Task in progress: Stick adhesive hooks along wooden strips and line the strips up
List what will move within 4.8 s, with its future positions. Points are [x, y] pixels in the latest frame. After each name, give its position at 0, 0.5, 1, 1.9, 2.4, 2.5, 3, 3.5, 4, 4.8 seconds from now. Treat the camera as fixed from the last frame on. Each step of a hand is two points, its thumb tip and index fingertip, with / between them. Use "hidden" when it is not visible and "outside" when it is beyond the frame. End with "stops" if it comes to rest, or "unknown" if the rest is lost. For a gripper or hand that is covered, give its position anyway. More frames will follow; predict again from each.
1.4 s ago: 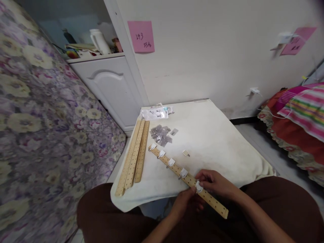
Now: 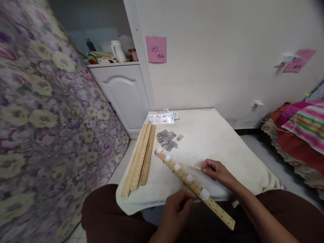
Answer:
white adhesive hook: [198, 167] [195, 183] [195, 183] [196, 189] [196, 184] [195, 183] [198, 177] [203, 187] [227, 202] [227, 210]
left hand: [193, 200]/[194, 201] [197, 185]/[198, 186] [194, 184]/[193, 184] [194, 181]/[192, 187] [193, 183]/[193, 184] [193, 184]/[194, 183] [190, 182]/[192, 184] [201, 187]/[203, 195] [220, 223]/[218, 220] [222, 217]/[223, 214]
right hand: [202, 170]/[204, 172] [200, 179]/[202, 183] [197, 189]/[197, 184] [195, 188]/[197, 188] [195, 186]/[197, 187] [195, 183]/[197, 185] [200, 175]/[201, 179] [203, 184]/[202, 182] [225, 197]/[227, 198] [225, 205]/[229, 210]

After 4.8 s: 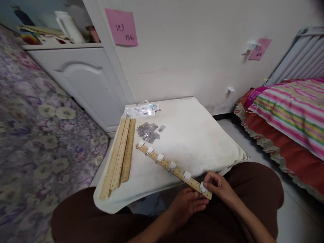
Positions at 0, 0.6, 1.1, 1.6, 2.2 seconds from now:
left hand: [201, 195]/[202, 192] [201, 192]/[203, 191] [200, 191]/[204, 190] [197, 194]/[200, 192] [196, 199]/[198, 196]
right hand: [203, 183]/[206, 186] [202, 183]/[205, 186] [211, 181]/[210, 185] [208, 193]/[206, 194] [210, 195]/[207, 193]

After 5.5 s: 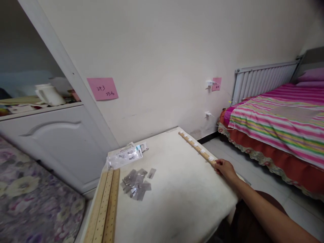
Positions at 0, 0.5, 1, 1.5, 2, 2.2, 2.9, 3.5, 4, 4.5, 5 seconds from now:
darker perforated wooden strip: [112, 205] [112, 205] [112, 205] [105, 240] [107, 240] [104, 241] outside [172, 231] [175, 228] [173, 225] [170, 223]
right hand: [214, 165]/[214, 164] [217, 167]/[216, 165] [216, 184]/[216, 183] [207, 193]/[207, 193] [170, 242]/[171, 237] outside outside [207, 229]/[202, 217] [211, 223]/[206, 212] [209, 221]/[204, 210] [205, 224]/[201, 215]

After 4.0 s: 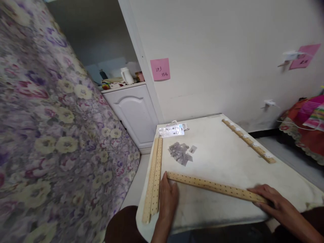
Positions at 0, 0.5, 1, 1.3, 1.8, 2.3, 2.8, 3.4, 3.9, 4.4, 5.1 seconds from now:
darker perforated wooden strip: [218, 188] [216, 185] [212, 183] [203, 177] [197, 177] stops
clear adhesive hook: hidden hidden hidden hidden hidden hidden [187, 161] [183, 159] [174, 172] [173, 176] [172, 179]
clear adhesive hook: hidden hidden hidden hidden [186, 156] [187, 157] [192, 156] [194, 158] stops
left hand: [173, 183]/[165, 172] [172, 181]/[168, 171] [171, 176]/[170, 168] [168, 170]/[169, 167] [164, 164]/[165, 163] [166, 169]/[168, 168] [167, 171]/[169, 169] [168, 172]/[170, 169] [169, 172]/[172, 170] [168, 173]/[171, 169] [171, 177]/[172, 176]
right hand: [254, 202]/[248, 192] [252, 200]/[246, 190] [246, 200]/[242, 192] [244, 189]/[240, 181] [189, 160]/[186, 154] [187, 157]/[188, 154] [195, 159]/[194, 153] [184, 159]/[182, 155] [173, 169]/[170, 172] [174, 170]/[170, 175] [171, 172]/[172, 178]

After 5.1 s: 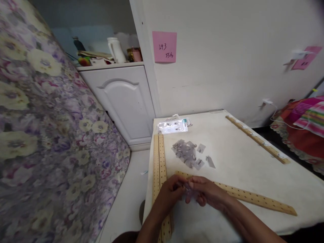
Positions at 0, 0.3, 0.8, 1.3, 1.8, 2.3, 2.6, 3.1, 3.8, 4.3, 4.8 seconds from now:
darker perforated wooden strip: [235, 192] [235, 192] [237, 193] [237, 203] [235, 202] stops
clear adhesive hook: [188, 189] [185, 184] [168, 175] [169, 176] [182, 178] [182, 175] stops
left hand: [188, 188]/[188, 185] [183, 186]/[184, 180] [168, 172]/[167, 167] [168, 171]/[166, 167] [178, 177]/[176, 172] [173, 181]/[177, 177] [172, 185]/[177, 180] stops
right hand: [188, 182]/[189, 189] [192, 181]/[194, 186] [225, 194]/[222, 187] [223, 204]/[222, 194] [187, 177]/[186, 168] [188, 169]/[182, 165] [186, 169]/[180, 165] [184, 169]/[179, 165] [186, 170]/[179, 166] [185, 177]/[180, 171] [187, 176]/[182, 169]

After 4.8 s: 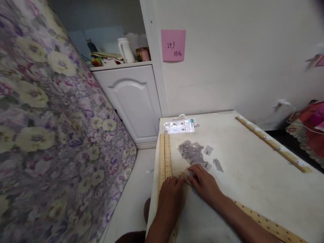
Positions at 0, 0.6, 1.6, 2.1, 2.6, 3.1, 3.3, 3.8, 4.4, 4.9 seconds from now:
darker perforated wooden strip: [243, 209] [237, 209] [220, 216] [216, 212] stops
clear adhesive hook: [187, 176] [185, 177] [183, 172] stops
clear adhesive hook: hidden hidden [203, 168] [199, 164] [202, 174] [207, 182] [208, 181] [196, 179] [191, 177] [192, 178]
left hand: [178, 187]/[184, 179] [173, 182]/[177, 178] [175, 181]/[180, 178] [176, 182]/[181, 177] [186, 185]/[191, 180] [186, 185]/[191, 182] [185, 184]/[190, 181] [182, 186]/[188, 183] [184, 188]/[190, 184] [183, 189]/[189, 185]
right hand: [193, 178]/[188, 170] [237, 212]/[232, 201] [221, 222]/[223, 214] [202, 167]/[196, 166] [204, 172]/[202, 174] [213, 188]/[207, 178] [214, 187]/[209, 178] [202, 185]/[196, 178] [200, 183]/[192, 172] [198, 180]/[194, 173]

